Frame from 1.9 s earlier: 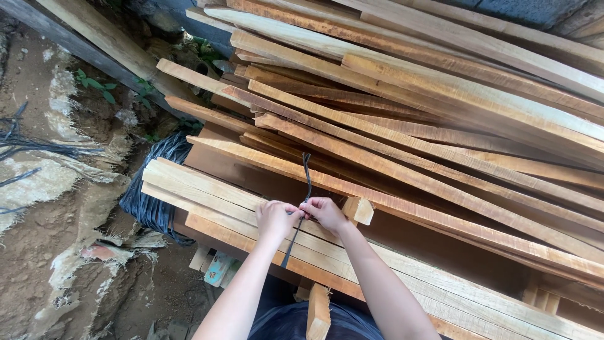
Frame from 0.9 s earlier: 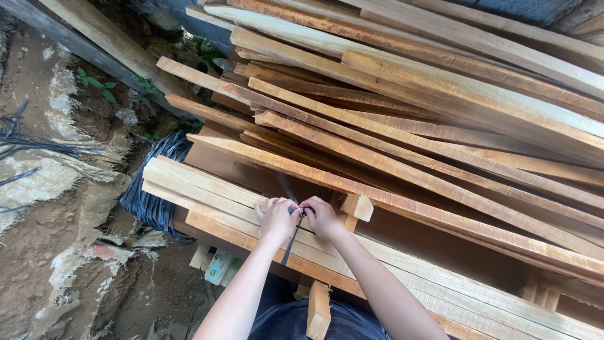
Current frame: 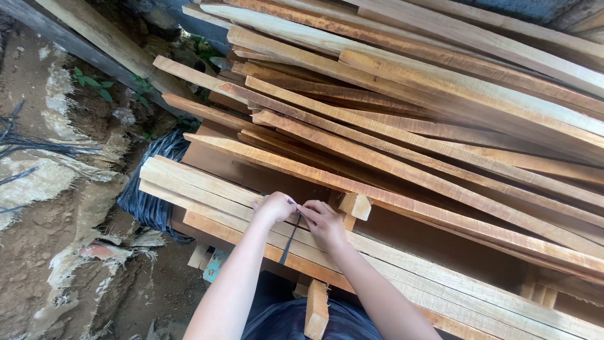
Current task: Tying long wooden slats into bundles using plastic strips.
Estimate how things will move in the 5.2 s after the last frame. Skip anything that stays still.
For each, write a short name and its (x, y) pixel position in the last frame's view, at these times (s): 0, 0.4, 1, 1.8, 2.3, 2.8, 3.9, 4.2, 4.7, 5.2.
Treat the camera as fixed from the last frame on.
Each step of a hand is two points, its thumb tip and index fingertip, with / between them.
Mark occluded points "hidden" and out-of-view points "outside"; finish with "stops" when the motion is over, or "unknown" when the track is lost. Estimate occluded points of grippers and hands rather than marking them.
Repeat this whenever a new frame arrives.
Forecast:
black plastic strip: (298, 216) (299, 218) (298, 211) (303, 196) (302, 197) (305, 197) (298, 218) (300, 215) (298, 218) (297, 213)
bundle of pale wooden slats: (418, 291) (418, 291) (418, 291) (418, 291) (418, 291) (418, 291) (410, 286) (411, 285) (413, 283) (413, 264)
left hand: (294, 208)/(293, 208) (292, 194)/(287, 192) (300, 205)/(294, 202) (304, 210)/(301, 210) (303, 209)/(302, 209) (307, 211)/(305, 213) (293, 256)/(297, 256) (286, 251)/(293, 251) (280, 243)/(287, 246) (241, 232)/(215, 229)
right hand: (302, 212)/(297, 211) (307, 221)/(306, 222) (302, 203)/(301, 205) (302, 190)/(298, 196) (301, 201)/(298, 200) (303, 188)/(298, 195) (287, 227)/(299, 212) (286, 227)/(301, 212) (284, 222)/(296, 205) (241, 216)/(243, 196)

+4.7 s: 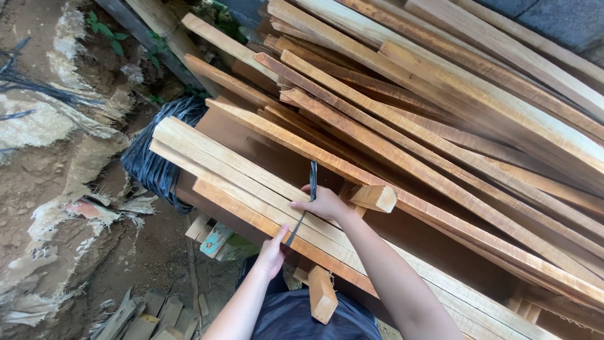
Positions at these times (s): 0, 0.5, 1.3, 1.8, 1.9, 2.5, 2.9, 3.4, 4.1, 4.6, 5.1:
black plastic strip: hidden hidden hidden hidden (190, 198) (203, 208) (231, 237) (310, 275) outside (469, 331) outside
left hand: (286, 226)/(290, 231) (248, 209)/(221, 202) (167, 190)/(178, 179) (169, 196)/(176, 177) (169, 196)/(175, 176) (182, 197)/(183, 183) (210, 198)/(225, 202) (311, 270)/(303, 273) (419, 326)/(417, 315) (467, 326)/(465, 292) (496, 324)/(474, 298)
right hand: (293, 206)/(305, 192) (253, 193)/(257, 173) (182, 185)/(194, 178) (194, 178)/(204, 181) (198, 183)/(206, 181) (205, 223)/(198, 222) (237, 262)/(228, 263) (305, 252)/(298, 234) (460, 331)/(452, 321) (463, 334)/(453, 339) outside

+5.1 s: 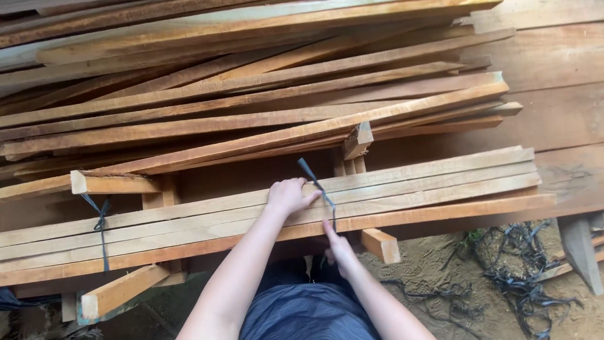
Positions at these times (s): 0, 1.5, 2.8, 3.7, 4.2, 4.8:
black plastic strip: (334, 223) (343, 226) hidden hidden (312, 170) (312, 175)
left hand: (316, 194)/(304, 185) (314, 197)/(302, 179) (310, 183)/(303, 186) (291, 184)/(285, 189) (318, 172)/(319, 175) (315, 177)/(316, 180)
right hand: (326, 222)/(324, 244) (332, 218)/(323, 235) (326, 242)/(320, 242) (319, 232)/(315, 237) (325, 247)/(322, 257) (322, 244)/(320, 244)

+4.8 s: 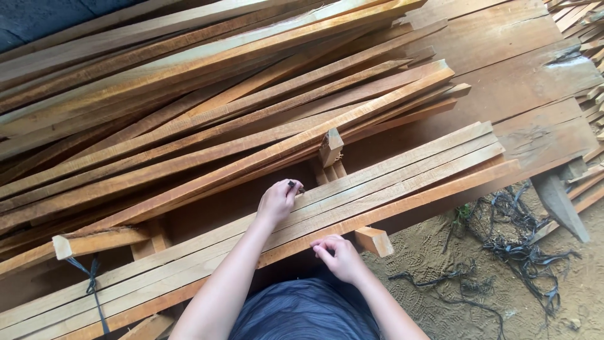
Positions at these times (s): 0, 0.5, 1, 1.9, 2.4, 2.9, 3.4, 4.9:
black plastic strip: (293, 184) (284, 184) (306, 199) (300, 187) (297, 193) (305, 196) (301, 191) (299, 192)
left hand: (297, 186)/(299, 188) (287, 185)/(289, 188) (285, 184)/(288, 194) (301, 191)/(300, 193) (304, 189)/(304, 199) (300, 191)/(301, 196) stops
right hand: (317, 249)/(314, 250) (319, 237)/(312, 247) (311, 221)/(304, 214) (300, 200)/(296, 198) (300, 202)/(294, 201) (309, 187)/(303, 191) (304, 201)/(298, 187) (299, 196)/(295, 191)

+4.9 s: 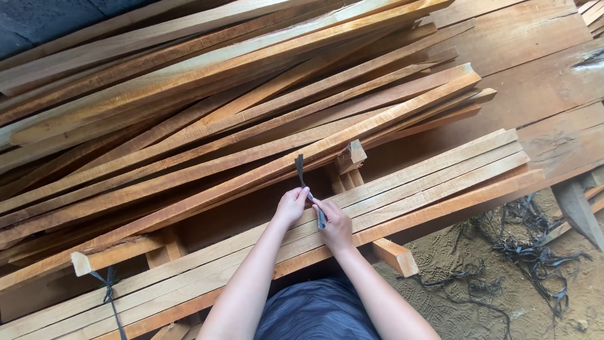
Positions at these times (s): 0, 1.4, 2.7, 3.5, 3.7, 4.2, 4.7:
left hand: (309, 190)/(312, 200) (313, 200)/(313, 205) (305, 188)/(311, 195) (303, 190)/(308, 197) (306, 194)/(310, 198) (302, 190)/(309, 194) (315, 208)/(316, 209)
right hand: (314, 207)/(310, 201) (314, 218)/(317, 207) (316, 211)/(317, 209) (315, 206)/(319, 212) (316, 211)/(319, 218) (317, 223)/(317, 225) (317, 224)/(315, 223)

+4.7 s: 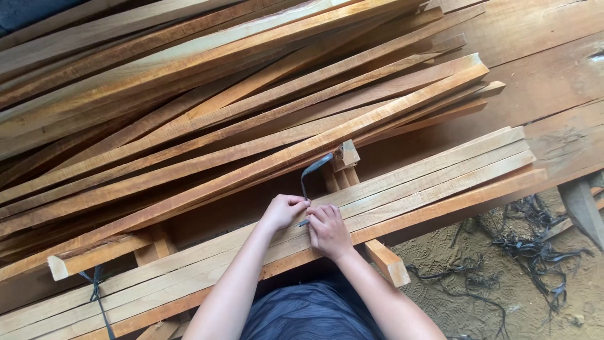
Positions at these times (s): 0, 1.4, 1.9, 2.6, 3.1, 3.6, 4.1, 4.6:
left hand: (308, 205)/(308, 206) (295, 179)/(302, 186) (296, 192)/(300, 197) (299, 201)/(308, 197) (305, 203)/(309, 200) (305, 202)/(307, 200) (305, 196)/(304, 198) (300, 184)/(297, 186)
right hand: (308, 223)/(307, 221) (311, 202)/(304, 208) (302, 197)/(305, 201) (306, 195)/(301, 203) (306, 196)/(306, 196) (309, 201)/(308, 198) (306, 206)/(308, 205) (308, 217)/(304, 219)

